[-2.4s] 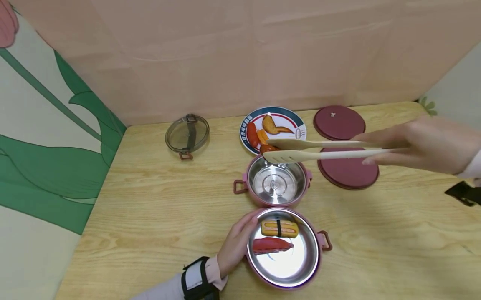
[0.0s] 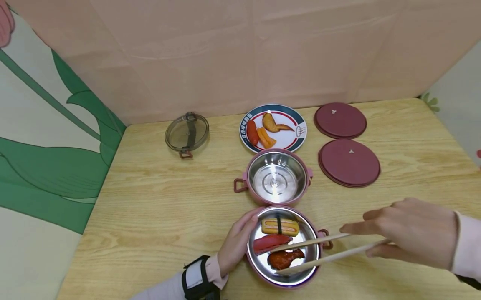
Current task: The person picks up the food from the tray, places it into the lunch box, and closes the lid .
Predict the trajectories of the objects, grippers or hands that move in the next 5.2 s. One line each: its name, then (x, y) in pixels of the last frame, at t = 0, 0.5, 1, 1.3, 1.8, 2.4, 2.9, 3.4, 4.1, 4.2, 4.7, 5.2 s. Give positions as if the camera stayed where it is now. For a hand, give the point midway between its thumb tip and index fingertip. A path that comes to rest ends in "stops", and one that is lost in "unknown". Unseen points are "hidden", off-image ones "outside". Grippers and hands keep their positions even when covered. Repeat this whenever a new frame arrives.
cream food tongs: (331, 248) (330, 248) (331, 248) (330, 249) (330, 239) (336, 223) (339, 197) (340, 172) (340, 148) (339, 146) (331, 131) (320, 127)
pink steel lunch box bowl: (283, 247) (283, 246) (283, 247) (282, 247) (266, 244) (242, 235) (227, 230) (212, 221) (194, 203) (191, 200) (188, 191) (189, 185)
left hand: (273, 211) (275, 212) (274, 213) (272, 212) (259, 211) (235, 206) (219, 205) (200, 202) unknown
right hand: (367, 247) (366, 247) (364, 247) (365, 247) (370, 237) (377, 221) (380, 199) (384, 177) (378, 152) (375, 149) (363, 137) (348, 132)

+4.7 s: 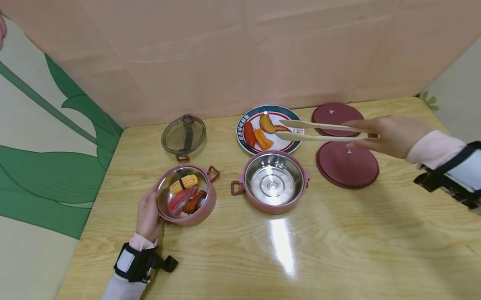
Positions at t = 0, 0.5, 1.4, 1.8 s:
cream food tongs: (328, 132) (317, 128) (304, 127) (304, 126)
pink steel lunch box bowl: (185, 194) (186, 188) (186, 182) (187, 182)
right hand: (360, 138) (345, 133) (329, 132) (328, 132)

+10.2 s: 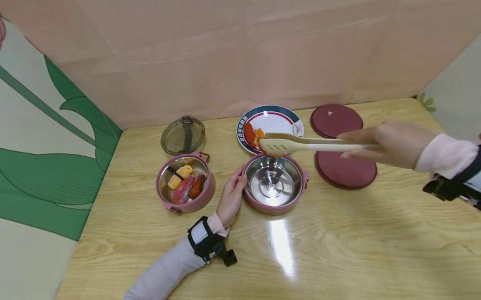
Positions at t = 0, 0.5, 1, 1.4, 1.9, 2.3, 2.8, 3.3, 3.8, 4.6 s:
cream food tongs: hidden (315, 154) (315, 160) (315, 167) (307, 175) (307, 172) (307, 153) (301, 142) (293, 141) (289, 137)
golden chicken wing: hidden (271, 158) (270, 161) (272, 166) (273, 192) stops

